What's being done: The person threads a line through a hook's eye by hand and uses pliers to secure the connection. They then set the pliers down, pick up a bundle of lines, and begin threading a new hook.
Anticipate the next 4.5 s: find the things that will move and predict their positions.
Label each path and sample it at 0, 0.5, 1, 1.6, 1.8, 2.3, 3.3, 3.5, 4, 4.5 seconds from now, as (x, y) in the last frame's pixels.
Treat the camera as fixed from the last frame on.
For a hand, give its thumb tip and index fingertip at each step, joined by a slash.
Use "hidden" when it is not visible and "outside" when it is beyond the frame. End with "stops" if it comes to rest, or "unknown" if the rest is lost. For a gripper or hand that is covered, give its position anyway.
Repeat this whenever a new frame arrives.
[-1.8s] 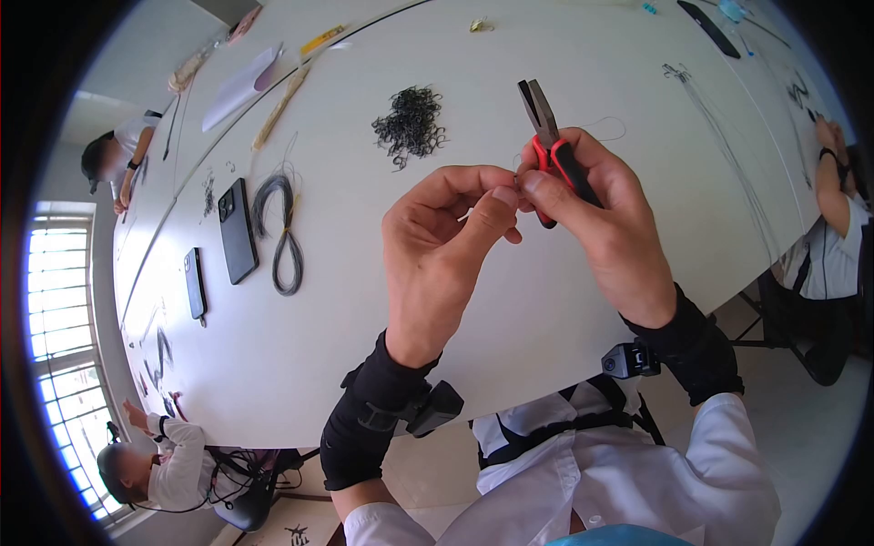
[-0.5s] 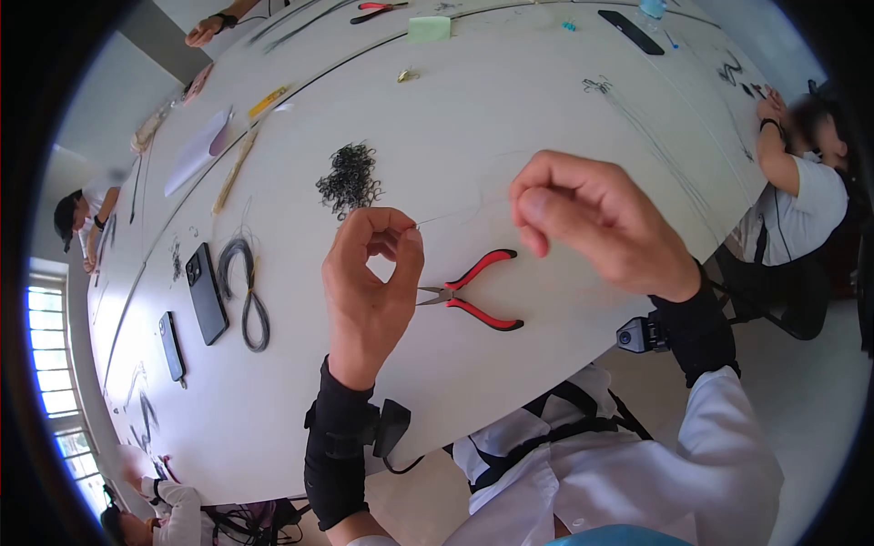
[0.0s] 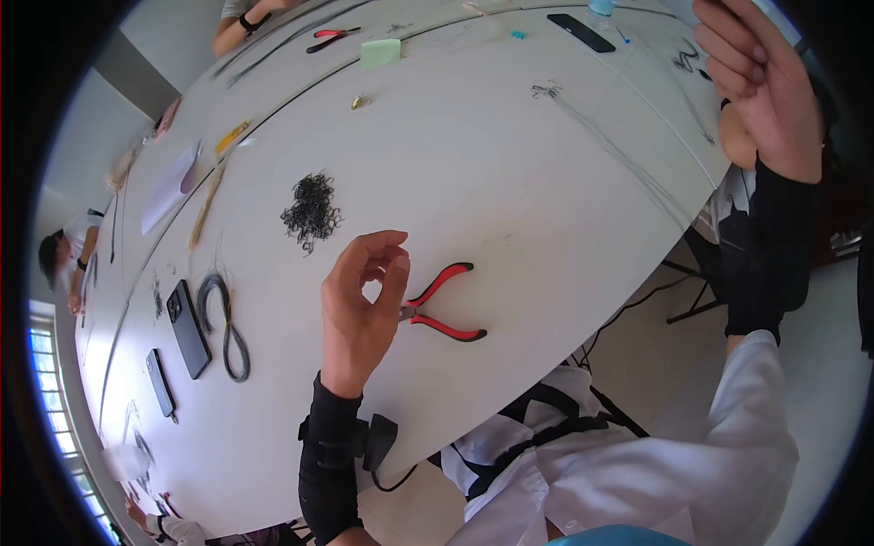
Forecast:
thin line with tied hook: (549, 203) (626, 194) (669, 191) hidden hidden hidden hidden hidden hidden hidden
thin fishing line: hidden hidden hidden hidden hidden hidden (247, 405) (286, 455) (350, 369) (374, 304)
left hand: (399, 259)/(400, 242) (386, 260)/(387, 242) (389, 257)/(393, 242) (230, 325)/(233, 309) (212, 363)/(214, 351) (215, 339)/(222, 311) (227, 323)/(224, 312) (228, 324)/(223, 311) (224, 325)/(223, 305) (317, 318)/(339, 325)
right hand: outside outside (706, 175)/(707, 184) (401, 303)/(396, 278) (300, 359)/(298, 344) (257, 363)/(257, 357) (274, 418)/(269, 412) (293, 452)/(305, 438) (407, 271)/(412, 285) (409, 294)/(416, 298)

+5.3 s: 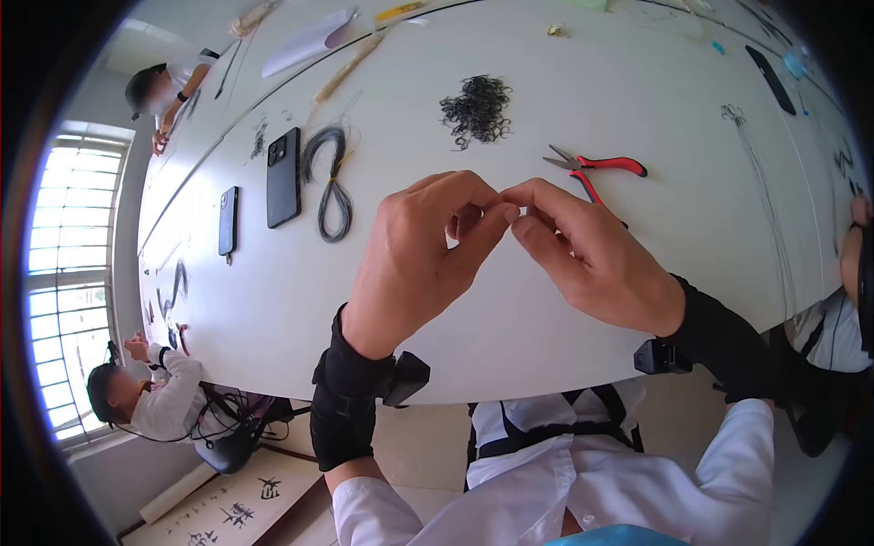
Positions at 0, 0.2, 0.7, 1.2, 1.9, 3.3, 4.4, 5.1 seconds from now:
thin fishing line: (516, 210) (578, 287) (601, 267) (605, 262) (593, 258) stops
small black fishing hook: hidden hidden (467, 143) (481, 141) (552, 157) (554, 158) (561, 162) (557, 165)
left hand: (504, 221)/(491, 218) (468, 176)/(457, 181) (460, 147)/(456, 137) (473, 136)/(479, 144) (543, 160)/(545, 162) (545, 159)/(549, 159) (552, 164)/(556, 160) (541, 160)/(555, 169)
right hand: (521, 234)/(507, 216) (536, 194)/(534, 207) (559, 171)/(552, 191) (568, 162)/(554, 180) (563, 161)/(551, 185) (566, 155)/(549, 181) (574, 162)/(577, 191) (569, 169)/(565, 211)

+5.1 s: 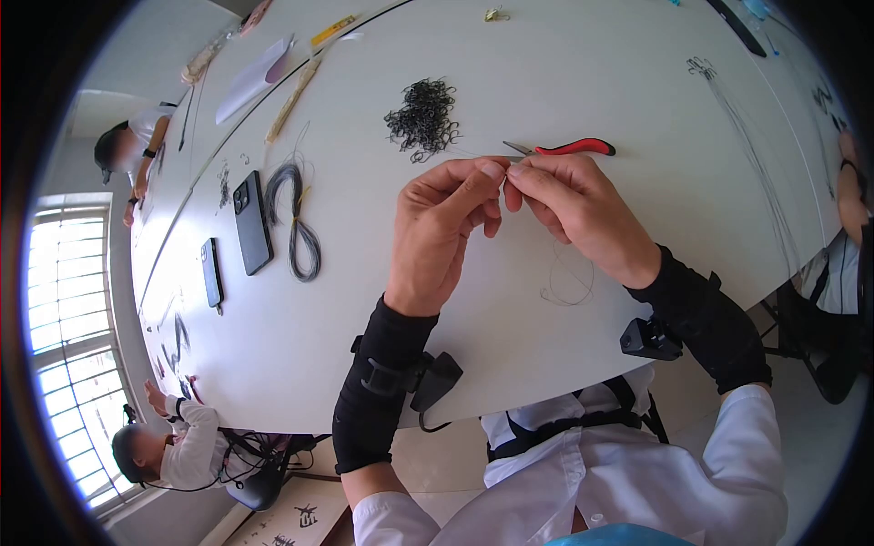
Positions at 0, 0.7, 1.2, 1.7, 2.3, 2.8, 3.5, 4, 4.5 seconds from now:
small black fishing hook: (507, 168) (510, 177) (500, 168) (502, 167) (459, 144) (491, 155) (490, 156) (493, 160) (484, 156)
left hand: (487, 166)/(506, 172) (494, 168)/(514, 172) (488, 164)/(505, 175) (488, 164)/(508, 165) (452, 147)/(470, 163) (473, 162)/(492, 160) (470, 162)/(487, 161) (480, 160)/(494, 176) (474, 158)/(486, 178)
right hand: (517, 172)/(523, 218) (519, 175)/(542, 218) (509, 177)/(509, 209) (516, 165)/(509, 195) (528, 155)/(520, 173) (509, 159)/(500, 167) (513, 157)/(506, 166) (505, 176)/(506, 191) (494, 203)/(493, 215)

